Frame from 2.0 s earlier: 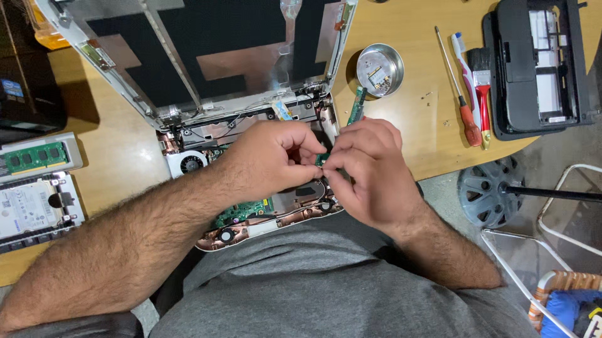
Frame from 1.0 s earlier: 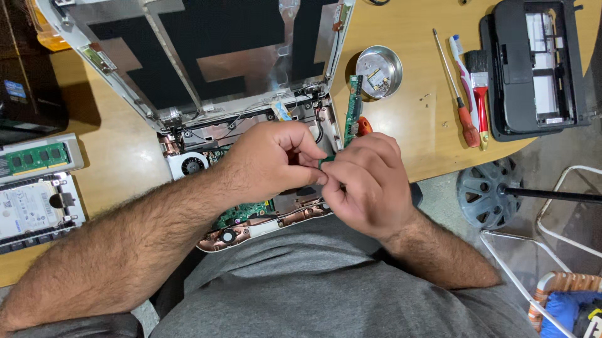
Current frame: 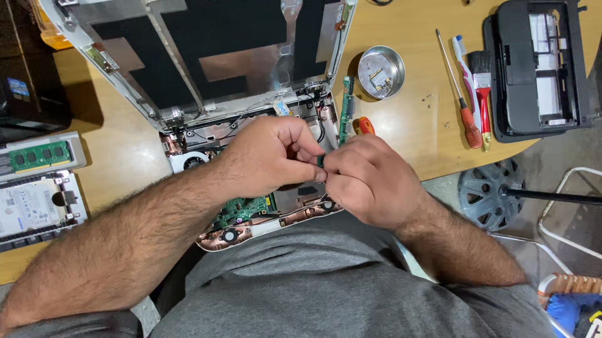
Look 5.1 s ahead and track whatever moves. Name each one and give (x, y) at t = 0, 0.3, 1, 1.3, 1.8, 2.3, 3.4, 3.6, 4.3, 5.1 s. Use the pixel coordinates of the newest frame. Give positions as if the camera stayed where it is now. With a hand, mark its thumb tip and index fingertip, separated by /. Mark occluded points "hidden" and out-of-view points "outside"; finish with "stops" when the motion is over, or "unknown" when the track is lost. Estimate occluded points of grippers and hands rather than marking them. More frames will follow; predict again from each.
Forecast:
L-shaped green circuit board: (344, 117) (339, 119) (331, 113) (331, 111) (331, 112) (352, 120) (373, 144) (365, 142) (370, 133) (364, 142)
red and orange screwdriver: (367, 128) (367, 128) (367, 128) (367, 128) (367, 128) (367, 128) (367, 128) (367, 128) (367, 128) (394, 155)
left hand: (321, 175)/(321, 154) (322, 177)/(324, 156) (313, 158)/(316, 146) (314, 158)/(314, 148) (313, 160)/(313, 150) (319, 169)/(321, 156) (327, 189)/(327, 173) (328, 187)/(327, 171) (327, 187)/(326, 173) (193, 223)/(182, 214)
right hand: (328, 175)/(323, 179) (323, 177)/(324, 182) (362, 129)/(364, 133) (362, 114)/(356, 128) (367, 123)/(367, 132) (373, 162)/(381, 147) (365, 181)/(371, 162) (363, 181)/(364, 162) (364, 177)/(368, 151) (408, 155)/(411, 115)

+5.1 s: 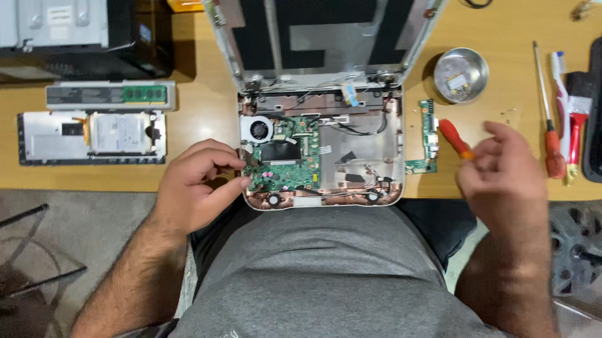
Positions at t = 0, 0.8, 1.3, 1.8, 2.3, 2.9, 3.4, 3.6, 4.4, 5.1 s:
red and orange screwdriver: (462, 147) (472, 172) (436, 184) (428, 215) (406, 213) (397, 214) (394, 213) (394, 212) (396, 209) (478, 225)
thin cable with connectors: (354, 192) (354, 192) (354, 192) (354, 192) (353, 193) (350, 194) (349, 194) (348, 194) (351, 207) (363, 192)
left hand: (249, 177)/(242, 167) (292, 185)/(292, 186) (288, 191)/(304, 190) (295, 181)/(298, 187) (289, 181)/(298, 188) (322, 194)/(312, 184) (314, 191)/(311, 184) (295, 188)/(301, 186) (301, 191)/(297, 192) (321, 224)/(322, 215)
right hand: (473, 167)/(486, 127) (490, 184)/(483, 155) (446, 200)/(430, 167) (405, 226)/(412, 221) (385, 218)/(394, 219) (372, 218)/(381, 218) (370, 217)/(380, 218) (372, 217)/(381, 218) (373, 213)/(383, 215) (430, 221)/(451, 228)

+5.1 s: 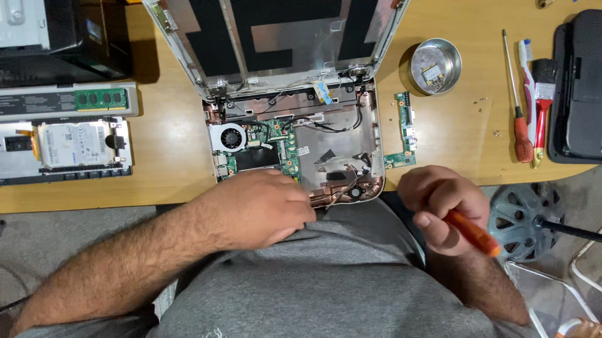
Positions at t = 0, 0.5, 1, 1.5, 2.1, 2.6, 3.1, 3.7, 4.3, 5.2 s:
red and orange screwdriver: (459, 223) (408, 223) (381, 216) (378, 215) (412, 216) (399, 194) (290, 144) (287, 145) (283, 158) (277, 162)
thin cable with connectors: (344, 192) (333, 193) (128, 153) (172, 131) (149, 128) stops
left hand: (304, 227)/(304, 217) (281, 208)/(292, 205) (142, 193)/(140, 199) (152, 177)/(153, 176) (165, 191)/(153, 176) (259, 148)/(255, 137) (236, 127)/(243, 129) (208, 110)/(215, 101) (211, 111)/(216, 102) (217, 113)/(220, 106)
right hand: (411, 217)/(431, 222) (374, 203)/(374, 185) (354, 209)/(365, 191) (351, 204)/(363, 196) (386, 232)/(387, 198) (366, 187)/(365, 190) (296, 145)/(283, 132) (288, 134)/(283, 131) (284, 140)/(279, 142) (273, 141)/(275, 142)

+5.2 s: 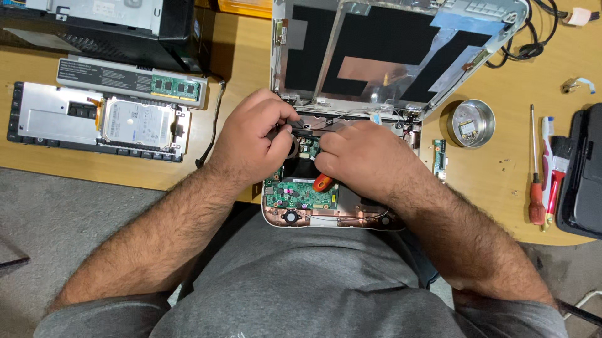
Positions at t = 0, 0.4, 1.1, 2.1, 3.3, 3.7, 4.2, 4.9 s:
red and orange screwdriver: (325, 179) (325, 181) (422, 157) (378, 171) (378, 174) (382, 174) (377, 183) (350, 166)
left hand: (287, 123)/(295, 118) (287, 123)/(295, 118) (296, 136)/(303, 133) (329, 157)/(322, 151) (322, 152)/(325, 152) (280, 124)/(294, 119) (280, 152)/(291, 148) (294, 162)/(293, 159)
right hand: (325, 159)/(329, 161) (326, 161)/(328, 161) (394, 157)/(383, 154) (366, 167)/(366, 160) (358, 167)/(353, 166) (358, 167)/(355, 165) (353, 187)/(348, 175) (335, 161)/(333, 155)

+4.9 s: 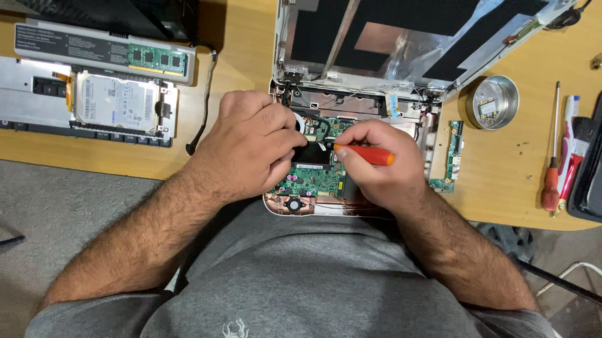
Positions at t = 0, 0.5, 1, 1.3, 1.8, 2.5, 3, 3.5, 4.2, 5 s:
red and orange screwdriver: (358, 153) (359, 149) (364, 148) (359, 149) (360, 150) (339, 158) (343, 159) (336, 160) (340, 158) (334, 153)
right hand: (341, 147)/(340, 140) (340, 146)/(340, 146) (343, 145)/(343, 145) (339, 147)/(339, 145) (340, 148)/(340, 145) (322, 154)/(318, 148) (323, 156)/(322, 152) (317, 153)/(317, 152) (319, 154)/(319, 152) (328, 150)/(317, 143)

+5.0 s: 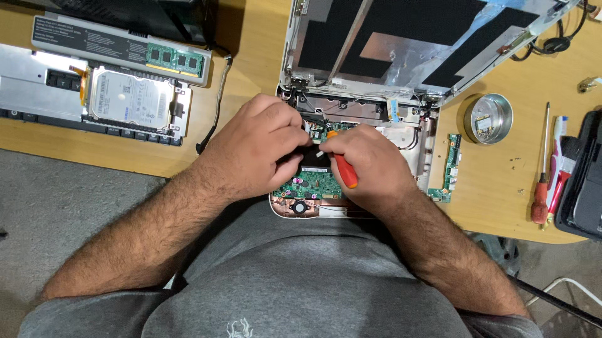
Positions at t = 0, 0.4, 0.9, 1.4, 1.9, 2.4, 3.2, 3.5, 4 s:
red and orange screwdriver: (340, 160) (339, 157) (336, 156) (337, 158) (344, 153) (364, 150) (427, 141) (407, 143) (363, 138)
left hand: (301, 151)/(303, 144) (292, 145)/(296, 118) (284, 139)/(293, 102) (288, 141)/(297, 117) (295, 142)/(301, 129) (295, 142)/(301, 128) (297, 141)/(305, 134) (292, 141)/(308, 129) (290, 140)/(303, 129)
right hand: (334, 156)/(324, 149) (330, 156)/(324, 147) (326, 161)/(321, 148) (327, 159)/(321, 152) (331, 157)/(329, 144) (354, 143)/(349, 137) (417, 145)/(404, 123) (372, 145)/(378, 133) (353, 143)/(341, 134)

